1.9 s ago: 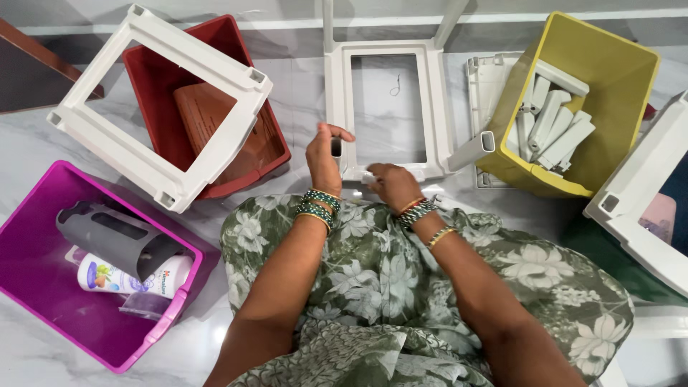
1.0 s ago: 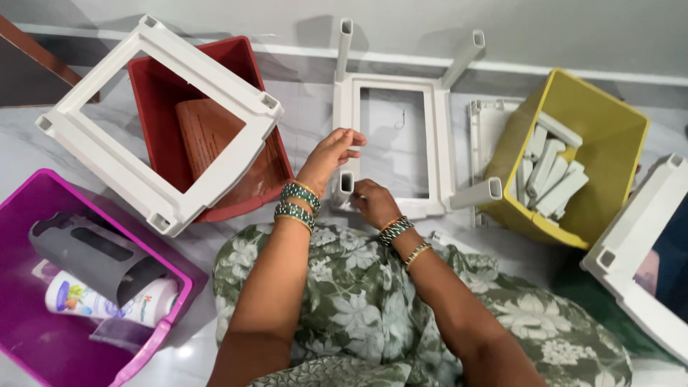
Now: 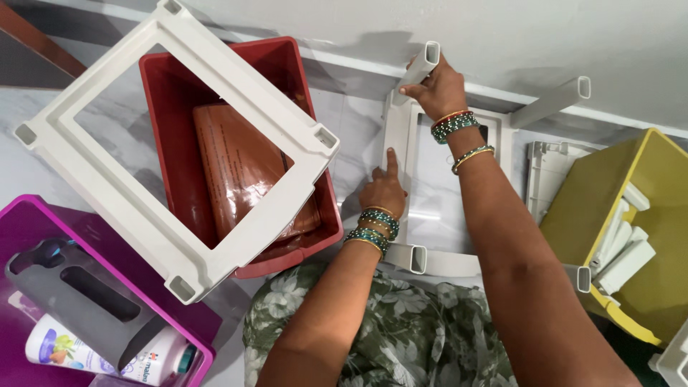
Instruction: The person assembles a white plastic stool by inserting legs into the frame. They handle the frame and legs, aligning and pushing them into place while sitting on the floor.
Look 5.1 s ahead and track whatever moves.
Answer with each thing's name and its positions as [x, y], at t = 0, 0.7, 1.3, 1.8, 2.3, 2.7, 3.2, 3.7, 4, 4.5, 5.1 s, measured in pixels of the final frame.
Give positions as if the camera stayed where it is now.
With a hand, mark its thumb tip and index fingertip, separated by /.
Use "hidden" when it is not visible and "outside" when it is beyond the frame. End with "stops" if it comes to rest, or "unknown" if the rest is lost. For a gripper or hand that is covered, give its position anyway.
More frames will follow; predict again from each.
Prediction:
white plastic frame with four legs: [446, 188] [449, 187] [444, 192] [442, 191] [443, 191] [446, 192] [444, 189] [444, 182] [445, 182] [455, 172] [473, 189]
left hand: [404, 192]/[389, 148] [394, 184]/[387, 144] [395, 204]/[379, 151] [393, 205]/[377, 154] [391, 203]/[377, 153] [400, 206]/[376, 151] [405, 201]/[379, 148] [404, 192]/[380, 141] [405, 190]/[376, 142] [402, 174]/[382, 153] [476, 240]/[479, 229]
right hand: [402, 92]/[415, 64] [398, 89]/[420, 59] [511, 134]/[530, 131] [514, 125]/[527, 127] [512, 127]/[526, 125] [502, 144]/[515, 138] [492, 172]/[512, 163] [492, 167]/[508, 160] [489, 170]/[510, 162] [448, 255]/[460, 227] [430, 278]/[421, 270]

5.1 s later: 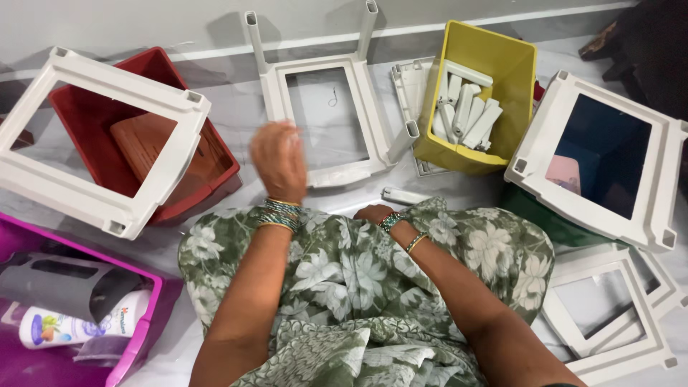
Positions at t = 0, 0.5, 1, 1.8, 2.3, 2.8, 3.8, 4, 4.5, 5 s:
white rectangular plastic frame with corner sockets: [92, 140] [92, 140] [92, 140] [92, 140] [92, 140] [73, 122] [392, 16] [398, 18] [388, 21] [418, 104]
left hand: [296, 139]/[296, 132] [372, 231]/[350, 224] [353, 243]/[347, 238] [115, 216]/[67, 237] [119, 209]/[128, 209] [83, 181]/[88, 176] [282, 121]/[280, 90] [294, 128]/[291, 95] [278, 123]/[275, 100] [313, 123]/[318, 104]
right hand: [352, 218]/[347, 217] [361, 230]/[366, 228] [365, 244]/[362, 238] [367, 215]/[361, 216] [366, 221]/[362, 218] [365, 219]/[358, 218] [507, 96]/[470, 90] [479, 112]/[469, 88] [449, 144]/[452, 103] [520, 161]/[486, 138]

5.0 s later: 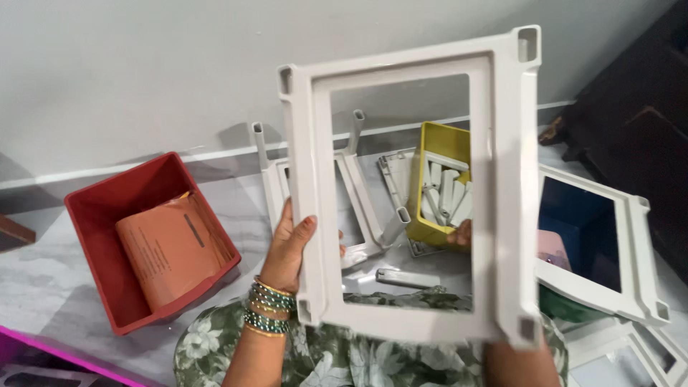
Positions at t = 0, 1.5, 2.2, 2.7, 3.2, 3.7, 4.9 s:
white rectangular plastic frame with corner sockets: [406, 191] [501, 271] [464, 250] [422, 208] [386, 201] [402, 219] [379, 202]
left hand: [312, 219]/[316, 198] [416, 264]/[407, 235] [392, 257]/[379, 227] [354, 242]/[338, 211] [353, 261]/[320, 226] [354, 263]/[330, 221] [324, 254]/[305, 217]
right hand: [508, 237]/[473, 216] [444, 201]/[442, 199] [458, 189]/[512, 160] [511, 205]/[504, 191] [435, 181]/[477, 137] [378, 172]/[408, 123] [423, 161]/[410, 134]

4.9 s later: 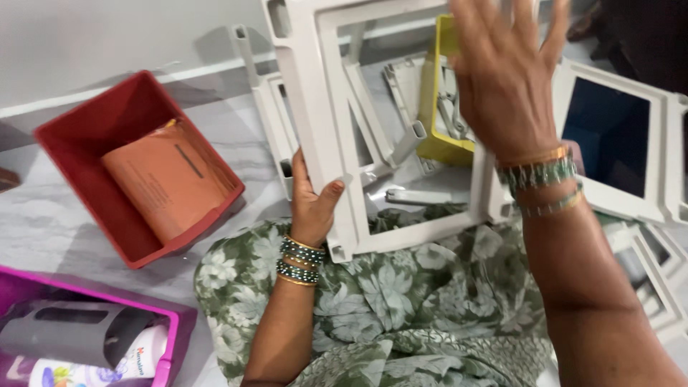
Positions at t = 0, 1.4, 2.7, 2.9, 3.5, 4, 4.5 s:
white rectangular plastic frame with corner sockets: [400, 120] [302, 89] [393, 125] [396, 125] [339, 81] [341, 68] [324, 75]
left hand: [342, 181]/[313, 141] [270, 160]/[239, 145] [321, 172]/[305, 137] [318, 169]/[304, 136] [280, 144]/[263, 118] [259, 72]/[262, 62] [256, 81]/[255, 72]
right hand: [466, 61]/[454, 23] [383, 250]/[363, 232] [304, 96]/[305, 30] [337, 73]/[350, 10] [451, 138]/[481, 61] [418, 117]/[435, 78] [396, 121]/[415, 86]

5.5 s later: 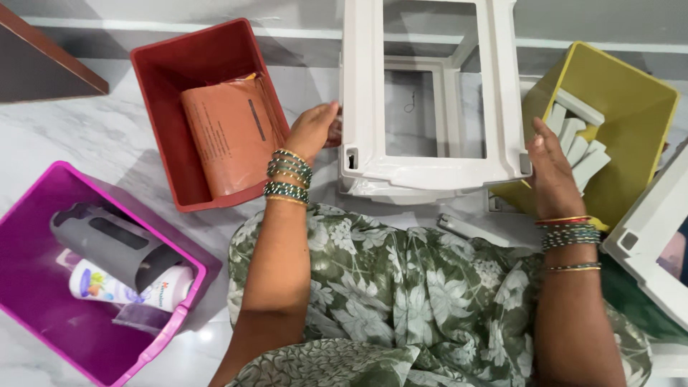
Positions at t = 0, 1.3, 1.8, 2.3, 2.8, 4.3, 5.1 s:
left hand: [335, 104]/[346, 115] [345, 167]/[342, 146] [346, 168]/[341, 150] [352, 172]/[345, 149] [349, 168]/[341, 145] stops
right hand: [533, 143]/[536, 123] [505, 174]/[522, 130] [505, 174]/[522, 130] [502, 177]/[523, 129] [497, 174]/[518, 131] [491, 175]/[511, 132] [490, 175]/[517, 130]

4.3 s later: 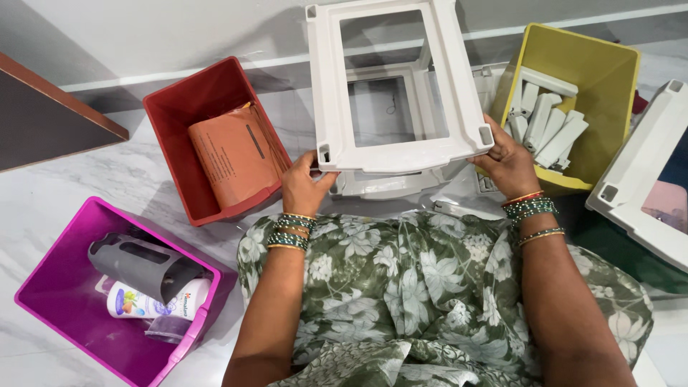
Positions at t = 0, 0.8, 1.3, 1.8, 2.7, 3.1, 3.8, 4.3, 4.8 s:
left hand: [337, 167]/[325, 153] [336, 171]/[324, 152] [323, 171]/[321, 156] [325, 175]/[315, 147] [333, 169]/[320, 140] stops
right hand: [471, 158]/[482, 115] [471, 158]/[487, 112] [477, 156]/[494, 108] [474, 159]/[489, 112] [470, 158]/[482, 116] [468, 165]/[481, 117] [480, 157]/[480, 120] [480, 159]/[478, 124] [486, 139]/[486, 126]

